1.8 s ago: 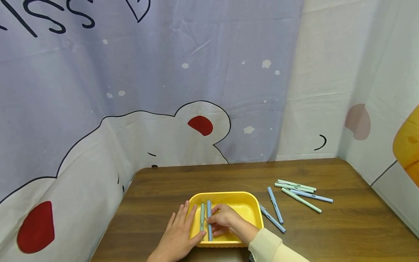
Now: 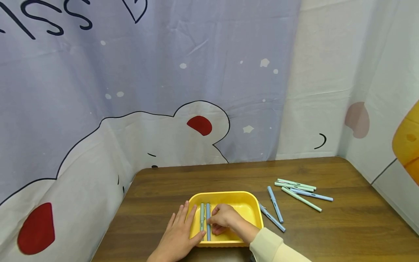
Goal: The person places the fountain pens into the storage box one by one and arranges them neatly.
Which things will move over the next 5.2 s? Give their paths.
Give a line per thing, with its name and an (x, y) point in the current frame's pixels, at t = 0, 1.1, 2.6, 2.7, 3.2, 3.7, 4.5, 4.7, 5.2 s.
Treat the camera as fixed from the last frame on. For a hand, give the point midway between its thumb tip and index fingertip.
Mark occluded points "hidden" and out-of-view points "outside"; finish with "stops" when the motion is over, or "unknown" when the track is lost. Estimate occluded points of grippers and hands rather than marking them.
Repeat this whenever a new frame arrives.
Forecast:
mint green fountain pen: (301, 199) (301, 199) (301, 199) (301, 199) (301, 200) (300, 202) (300, 206) (298, 204) (293, 202)
right hand: (207, 218) (238, 195) (295, 188) (295, 188) (293, 193) (291, 197) (291, 201) (290, 199) (285, 196)

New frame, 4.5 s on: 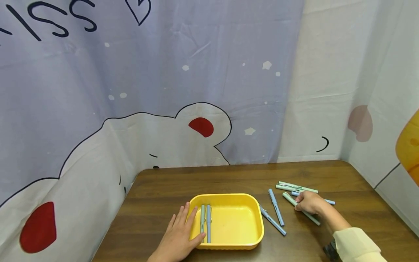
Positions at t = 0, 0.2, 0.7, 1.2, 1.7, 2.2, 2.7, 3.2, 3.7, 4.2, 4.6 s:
mint green fountain pen: (302, 209) (299, 207) (294, 205) (290, 204) (284, 204) (277, 204) (271, 205) (265, 205) (258, 207) (251, 209) (246, 211)
right hand: (292, 204) (291, 202) (286, 199) (282, 197) (277, 198) (271, 198) (265, 199) (258, 200) (250, 201) (244, 203) (240, 205)

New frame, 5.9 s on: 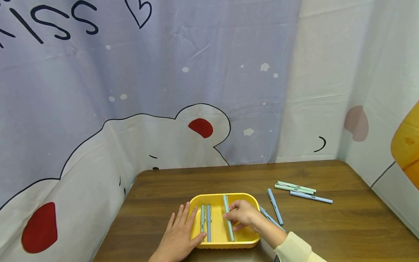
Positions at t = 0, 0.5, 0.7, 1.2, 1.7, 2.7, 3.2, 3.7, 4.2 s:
mint green fountain pen: (228, 218) (223, 219) (222, 220) (218, 222) (216, 223) stops
right hand: (223, 213) (218, 215) (217, 217) (214, 220) (212, 221) (213, 220) (214, 219) (227, 206) (247, 195)

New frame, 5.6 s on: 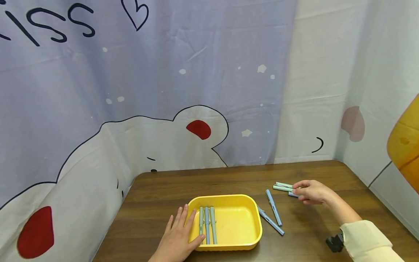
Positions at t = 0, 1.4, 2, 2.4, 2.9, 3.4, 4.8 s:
blue fountain pen: (298, 195) (298, 195) (307, 202) (306, 204) (306, 208) (301, 208) (283, 207)
right hand: (290, 188) (300, 189) (297, 197) (295, 199) (295, 202) (291, 200) (275, 197)

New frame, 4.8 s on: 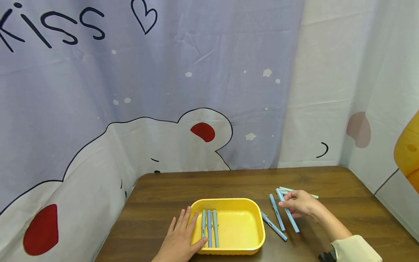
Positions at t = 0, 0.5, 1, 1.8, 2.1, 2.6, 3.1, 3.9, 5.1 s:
blue fountain pen: (288, 210) (281, 211) (272, 212) (263, 213) (258, 213) (250, 215) (243, 219) (235, 222) (227, 225)
right hand: (278, 201) (272, 203) (264, 204) (254, 202) (250, 203) (243, 205) (236, 208) (228, 212) (222, 216)

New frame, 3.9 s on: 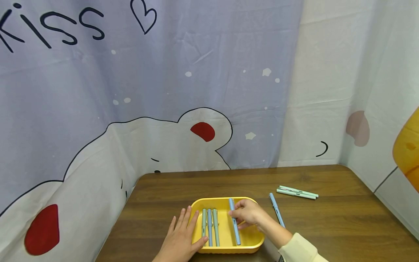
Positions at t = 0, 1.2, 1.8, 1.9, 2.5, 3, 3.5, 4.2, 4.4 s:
blue fountain pen: (235, 221) (228, 224) (226, 225) (226, 225) (224, 226) stops
right hand: (229, 211) (222, 216) (221, 217) (221, 218) (219, 220) (219, 220) (223, 215) (243, 202) (250, 198)

